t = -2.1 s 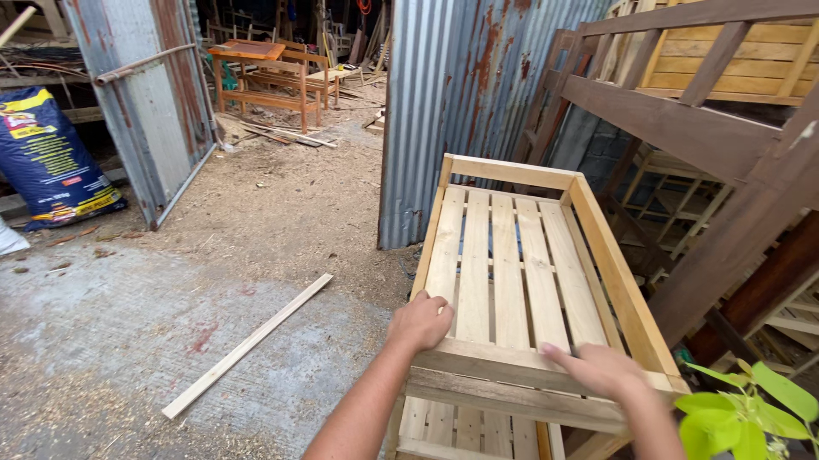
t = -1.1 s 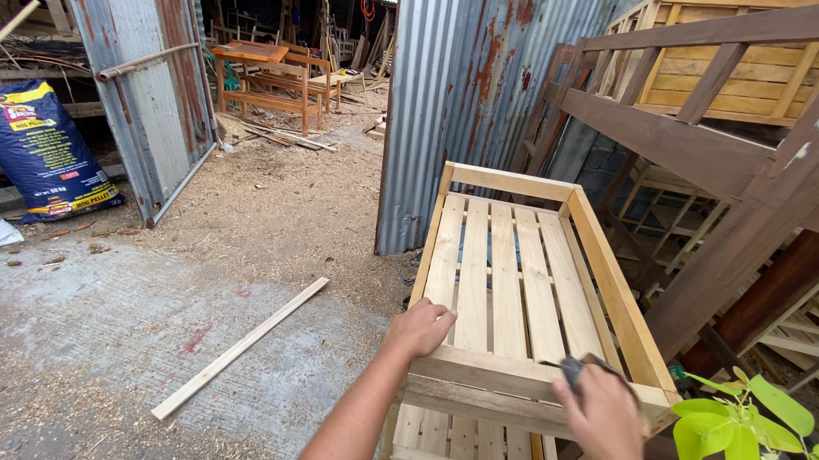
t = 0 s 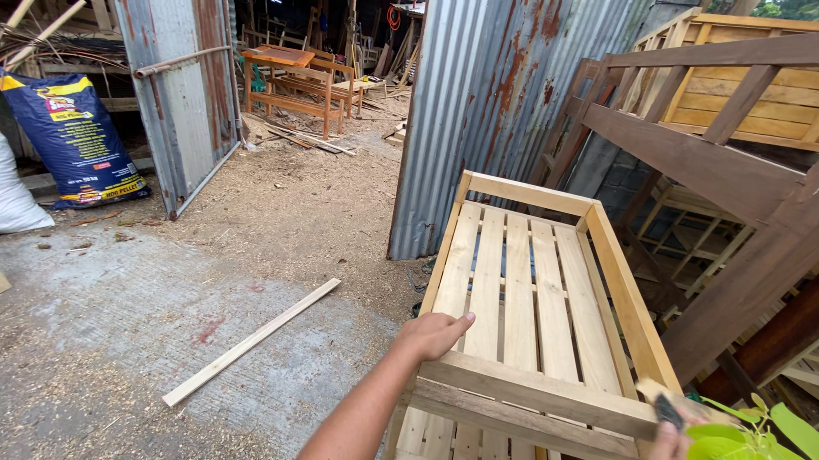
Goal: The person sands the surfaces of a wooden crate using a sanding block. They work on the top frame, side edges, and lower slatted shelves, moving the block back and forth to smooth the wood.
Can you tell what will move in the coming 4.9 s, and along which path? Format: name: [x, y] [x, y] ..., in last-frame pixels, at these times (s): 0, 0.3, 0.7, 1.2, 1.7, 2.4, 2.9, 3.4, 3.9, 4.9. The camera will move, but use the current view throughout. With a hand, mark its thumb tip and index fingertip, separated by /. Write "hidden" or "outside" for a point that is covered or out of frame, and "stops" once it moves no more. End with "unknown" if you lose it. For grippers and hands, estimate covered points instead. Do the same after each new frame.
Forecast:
worn black and tan sandpaper: [668, 406] [532, 374] [654, 400] [624, 401] [552, 370] [638, 397] [642, 402] [644, 404] [571, 379] [573, 371]
left hand: [472, 315]/[456, 331] [474, 317]/[453, 336] [474, 324]/[449, 345] [468, 322]/[448, 340] [467, 322]/[446, 342] [468, 326]/[446, 341] [466, 325]/[449, 341] [466, 326]/[445, 343] [461, 318]/[453, 323] [463, 320]/[448, 335]
right hand: [647, 405]/[650, 387] [511, 391]/[520, 367] [640, 404]/[651, 389] [612, 421]/[625, 394] [527, 412]/[540, 364] [599, 398]/[623, 380] [623, 408]/[644, 388] [635, 408]/[648, 388] [572, 377]/[583, 398] [555, 380]/[575, 401]

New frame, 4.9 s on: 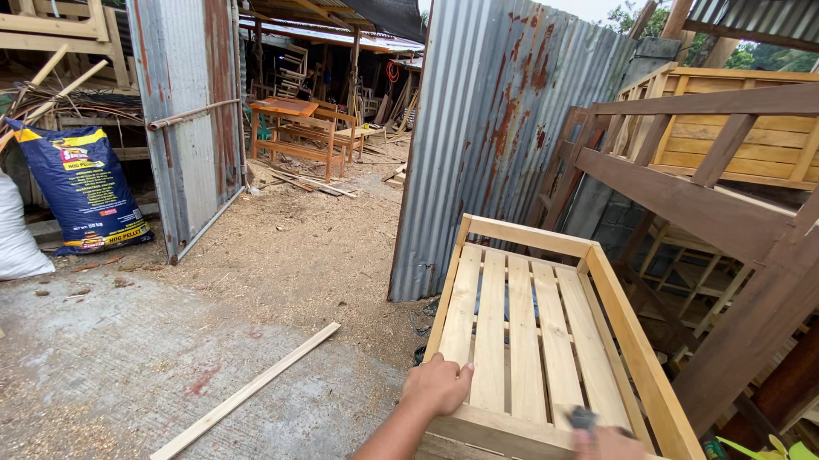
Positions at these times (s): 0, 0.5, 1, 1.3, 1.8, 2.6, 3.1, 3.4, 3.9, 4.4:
worn black and tan sandpaper: [585, 419] [646, 447] [638, 443] [540, 430] [578, 438] [663, 450] [673, 459] [568, 442] [525, 424] [491, 419]
left hand: [468, 365]/[454, 382] [467, 372]/[451, 387] [464, 383]/[454, 379] [458, 396]/[460, 379] [457, 393]/[457, 379] [457, 392]/[452, 390] [461, 379]/[457, 373] [461, 381]/[454, 357] [463, 358]/[454, 346] [465, 355]/[461, 354]
right hand: [567, 429]/[589, 452] [614, 452]/[637, 434] [607, 451]/[627, 449] outside/[543, 423] outside/[579, 434] [648, 459]/[668, 439] outside/[682, 451] outside/[576, 431] [520, 451]/[530, 421] [482, 450]/[488, 420]

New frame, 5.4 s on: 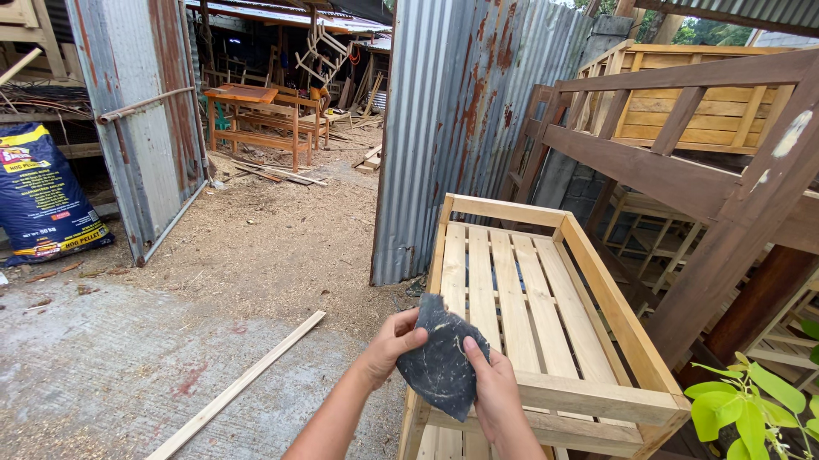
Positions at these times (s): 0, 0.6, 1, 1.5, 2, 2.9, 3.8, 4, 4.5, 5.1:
worn black and tan sandpaper: [442, 358] [423, 313] [427, 340] [431, 333] [424, 355] [423, 358] [427, 361] [431, 362] [449, 360] [454, 368]
left hand: [425, 333]/[443, 318] [424, 319]/[425, 326] [437, 341]/[438, 347] [443, 340]/[433, 331] [448, 366]/[436, 358] [458, 383]/[434, 341] [464, 392]/[441, 345] [469, 389]/[446, 344] [488, 380]/[466, 348] [500, 382]/[475, 367]
right hand: [469, 341]/[451, 345] [498, 331]/[493, 333] [501, 355]/[505, 365] [502, 358]/[507, 366] [505, 357]/[511, 364] [501, 353]/[517, 331] [498, 349]/[509, 328] [498, 351]/[508, 331] [505, 343]/[510, 327] [525, 332]/[518, 319]

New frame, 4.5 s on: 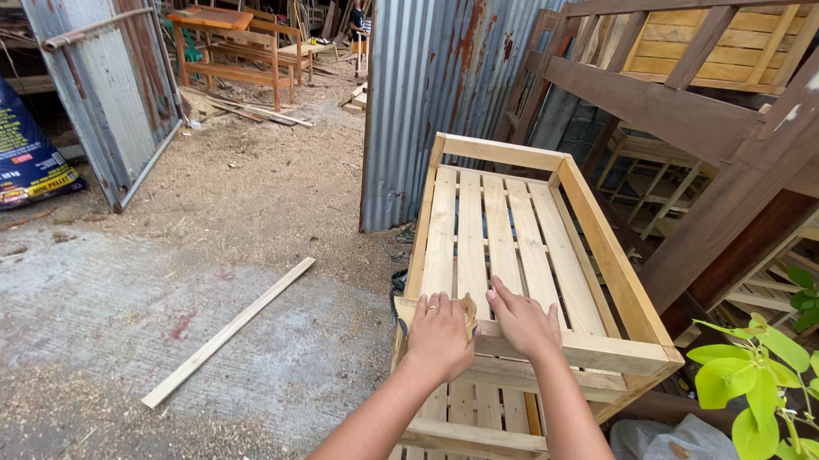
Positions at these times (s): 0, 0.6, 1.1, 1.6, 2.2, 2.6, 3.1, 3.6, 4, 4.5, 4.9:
worn black and tan sandpaper: [433, 312] [438, 320] [451, 328] [455, 325] [536, 304] [463, 341] [470, 360] [450, 372] [450, 370] [498, 415] [443, 367]
left hand: [473, 332]/[451, 300] [485, 335]/[460, 318] [498, 354]/[484, 309] [501, 358]/[488, 311] [536, 284]/[538, 287] [441, 278]/[447, 275] [453, 300]/[457, 280] [432, 326]/[440, 314] [430, 325]/[446, 305] [431, 321]/[446, 316] [425, 319]/[437, 309]
right hand: [492, 293]/[498, 277] [514, 283]/[507, 269] [516, 280]/[506, 265] [536, 279]/[520, 262] [548, 304]/[542, 292] [459, 361]/[456, 318] [469, 389]/[477, 352] [453, 402]/[458, 386] [443, 393]/[447, 383] [491, 438]/[508, 446] [424, 381]/[436, 375]

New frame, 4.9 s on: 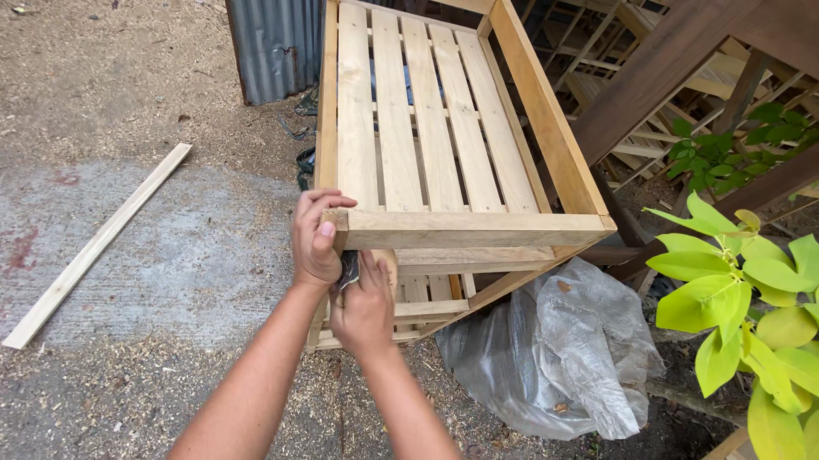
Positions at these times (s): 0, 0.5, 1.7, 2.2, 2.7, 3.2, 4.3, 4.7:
worn black and tan sandpaper: [361, 267] [380, 268] [509, 259] [429, 262] [338, 156] [363, 146] [383, 71] [446, 38]
left hand: [331, 227]/[346, 206] [327, 223]/[345, 200] [338, 221]/[362, 205] [340, 214]/[340, 160] [261, 154]/[269, 138] [324, 122]/[329, 112] [401, 23]/[411, 12] [439, 43]/[447, 67]
right hand: [341, 284]/[354, 277] [372, 276]/[380, 268] [484, 258]/[484, 266] [417, 264]/[429, 256] [304, 183]/[335, 160] [320, 157]/[353, 122] [361, 67]/[382, 59] [436, 27]/[462, 35]

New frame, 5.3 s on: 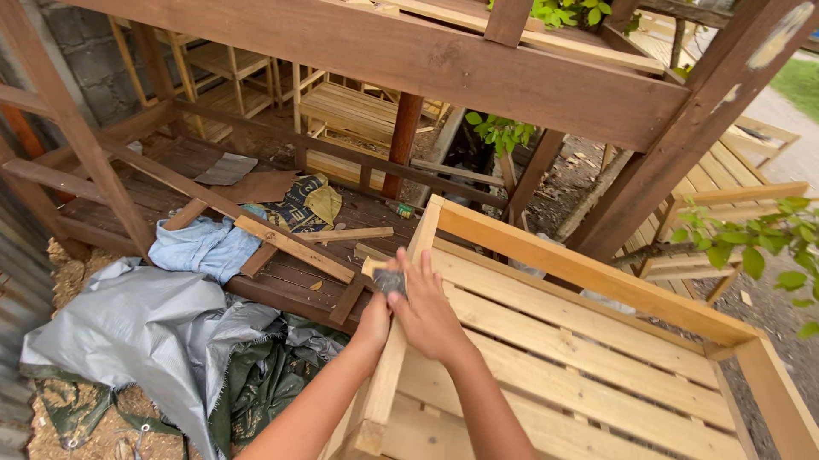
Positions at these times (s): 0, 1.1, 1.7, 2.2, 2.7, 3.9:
worn black and tan sandpaper: [386, 277] hidden [426, 275] [429, 271] [382, 383] [424, 262]
left hand: [383, 281]/[406, 280] [446, 244]/[442, 229] [439, 300]/[438, 269] [432, 277]/[435, 259] [372, 446]/[396, 432] [443, 284]/[447, 262]
right hand: [396, 292]/[397, 263] [477, 305]/[461, 291] [473, 312]/[454, 298] [483, 369]/[450, 343] [514, 450]/[494, 415] [382, 364]/[425, 343]

